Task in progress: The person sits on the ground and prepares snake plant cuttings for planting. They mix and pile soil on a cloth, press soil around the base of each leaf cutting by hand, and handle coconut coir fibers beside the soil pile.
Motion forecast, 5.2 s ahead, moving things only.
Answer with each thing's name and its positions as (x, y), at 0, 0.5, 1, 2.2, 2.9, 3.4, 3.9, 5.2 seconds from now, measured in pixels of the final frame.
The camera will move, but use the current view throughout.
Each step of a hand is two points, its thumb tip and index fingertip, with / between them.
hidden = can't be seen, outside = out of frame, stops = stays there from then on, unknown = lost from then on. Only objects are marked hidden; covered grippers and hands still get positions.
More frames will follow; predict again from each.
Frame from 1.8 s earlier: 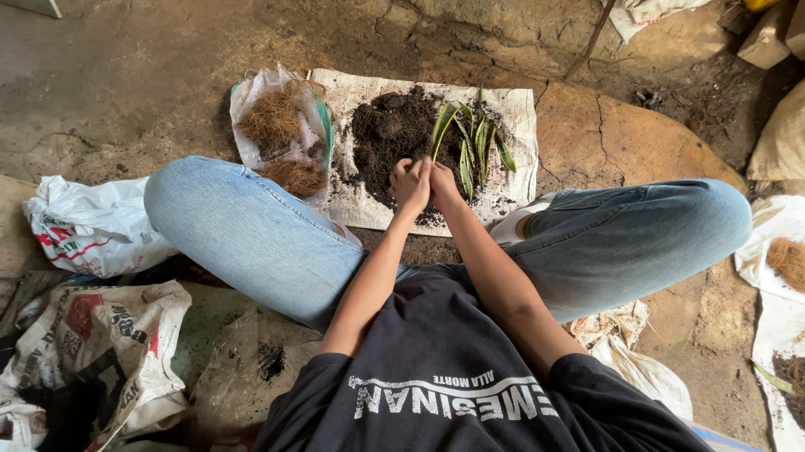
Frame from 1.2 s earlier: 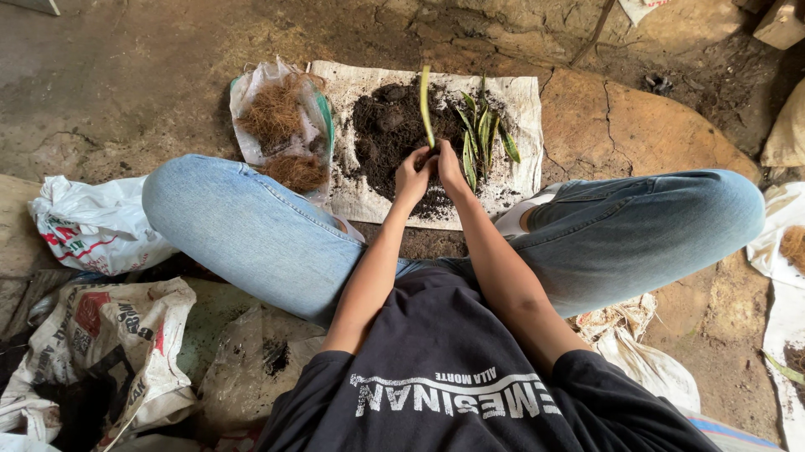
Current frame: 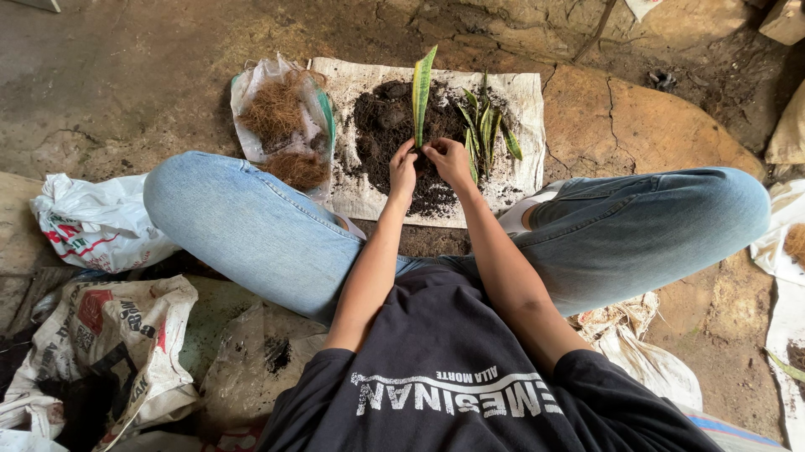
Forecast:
snake plant leaf cutting with soil ball: (420, 103) (407, 104) (404, 105) (393, 97) (412, 95) (382, 102) (373, 110) (353, 111)
left hand: (414, 144)/(417, 125) (408, 137)/(415, 124) (419, 139)/(418, 121) (418, 139)/(408, 119) (422, 140)/(424, 118) (405, 135)/(401, 118) (390, 136)/(394, 129) (365, 126)/(382, 133)
right hand: (418, 141)/(420, 144) (416, 134)/(419, 138) (423, 129)/(424, 133) (421, 138)/(418, 133) (419, 144)/(418, 136) (422, 142)/(413, 136) (405, 158)/(405, 154) (391, 163)/(399, 137)

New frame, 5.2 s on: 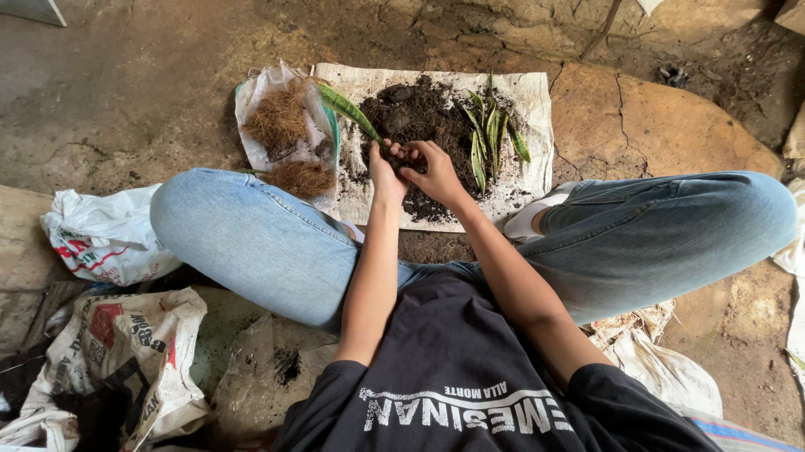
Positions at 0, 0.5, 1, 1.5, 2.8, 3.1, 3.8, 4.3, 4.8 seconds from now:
snake plant leaf cutting with soil ball: (357, 117) (379, 109) (369, 118) (375, 123) (351, 158) (361, 146) (368, 114) (368, 153) (367, 169)
left hand: (370, 132)/(387, 138) (391, 135)/(406, 139) (380, 135)/(400, 152) (384, 146)/(405, 164) (376, 162)/(394, 172) (384, 155)/(402, 163) (393, 123)/(413, 135) (387, 160)/(406, 169) (411, 170)/(403, 183)
right hand: (398, 168)/(404, 142) (402, 169)/(411, 145) (410, 151)/(413, 142) (425, 175)/(434, 172) (403, 195)/(408, 180) (408, 198)/(411, 179) (426, 140)/(439, 137) (405, 127)/(411, 132) (410, 166)/(411, 173)

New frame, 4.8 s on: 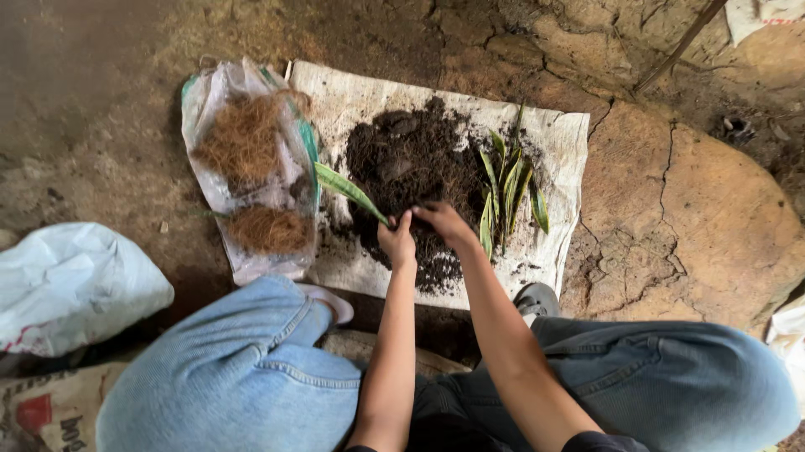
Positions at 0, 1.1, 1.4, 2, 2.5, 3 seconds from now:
snake plant leaf cutting with soil ball: (355, 195) (343, 213) (367, 199) (359, 158) (342, 104) outside
left hand: (407, 203)/(396, 213) (406, 197)/(401, 198) (429, 200)/(429, 200) (422, 123)/(426, 124) (415, 81)/(418, 83) (449, 63)/(430, 66)
right hand: (406, 203)/(407, 203) (424, 189)/(453, 167) (422, 216)/(414, 181) (424, 245)/(442, 224) (399, 331)/(431, 294) (485, 180)/(499, 112)

